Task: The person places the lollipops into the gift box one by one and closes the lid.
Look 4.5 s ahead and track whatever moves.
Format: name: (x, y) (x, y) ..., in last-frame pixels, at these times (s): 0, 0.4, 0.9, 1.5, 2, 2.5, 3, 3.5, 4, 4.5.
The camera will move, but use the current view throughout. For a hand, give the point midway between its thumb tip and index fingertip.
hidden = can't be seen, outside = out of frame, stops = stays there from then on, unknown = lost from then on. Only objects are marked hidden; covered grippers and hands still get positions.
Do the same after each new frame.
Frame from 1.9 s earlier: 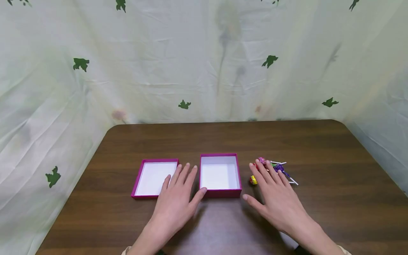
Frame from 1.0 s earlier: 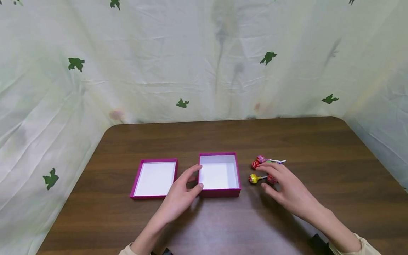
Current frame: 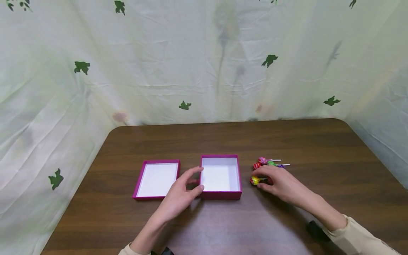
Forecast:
yellow lollipop: (256, 181) (255, 180) (255, 180) (254, 175) (252, 173) (248, 170) (239, 161) (227, 160) (216, 166) (209, 167)
right hand: (249, 181) (248, 182) (248, 182) (247, 178) (245, 175) (240, 173) (231, 164) (219, 163) (208, 168) (203, 168)

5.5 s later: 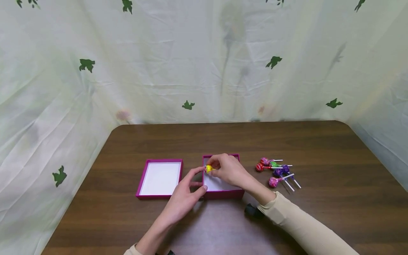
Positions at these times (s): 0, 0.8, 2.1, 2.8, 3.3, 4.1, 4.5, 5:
right hand: (202, 170) (202, 170) (221, 171) (252, 173) (265, 179) (269, 183) stops

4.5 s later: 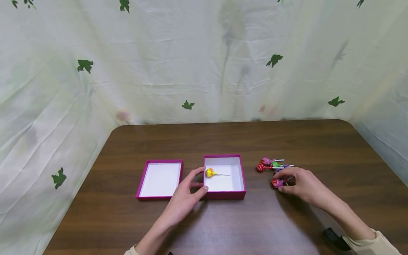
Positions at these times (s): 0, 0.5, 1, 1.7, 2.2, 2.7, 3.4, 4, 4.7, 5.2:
pink lollipop: (278, 183) (278, 182) (277, 179) (266, 172) (253, 172) (241, 173) (224, 172) (215, 175) (211, 177) (209, 177)
right hand: (270, 184) (270, 184) (269, 181) (258, 175) (246, 175) (234, 175) (215, 174) (206, 177) (204, 178) (202, 178)

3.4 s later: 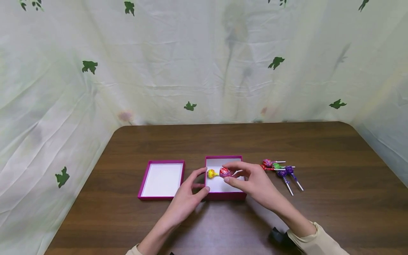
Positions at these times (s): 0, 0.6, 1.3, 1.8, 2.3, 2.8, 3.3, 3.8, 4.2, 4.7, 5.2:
pink lollipop: (226, 173) (217, 176) (213, 177) stops
right hand: (217, 174) (208, 177) (206, 179) (204, 179) (207, 176) (208, 176) (207, 175) (208, 174) (217, 167) (236, 164) (253, 169)

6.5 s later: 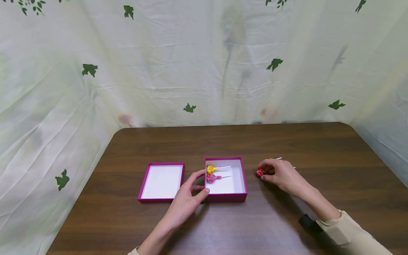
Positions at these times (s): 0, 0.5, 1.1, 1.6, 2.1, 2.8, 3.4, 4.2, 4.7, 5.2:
red lollipop: (260, 173) (260, 173) (260, 169) (256, 168) (249, 165) (237, 165) (223, 172) (212, 180) (209, 183) (210, 185)
right hand: (253, 174) (253, 175) (253, 172) (250, 171) (243, 167) (230, 167) (217, 173) (208, 182) stops

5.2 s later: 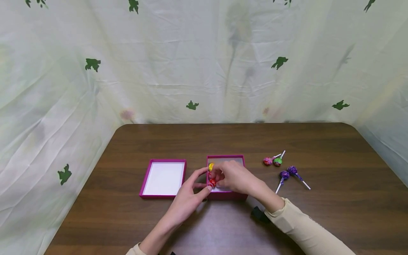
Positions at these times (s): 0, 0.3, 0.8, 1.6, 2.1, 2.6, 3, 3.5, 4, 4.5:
right hand: (209, 182) (209, 182) (208, 182) (214, 178) (231, 177) (252, 178) (270, 178) (284, 173) stops

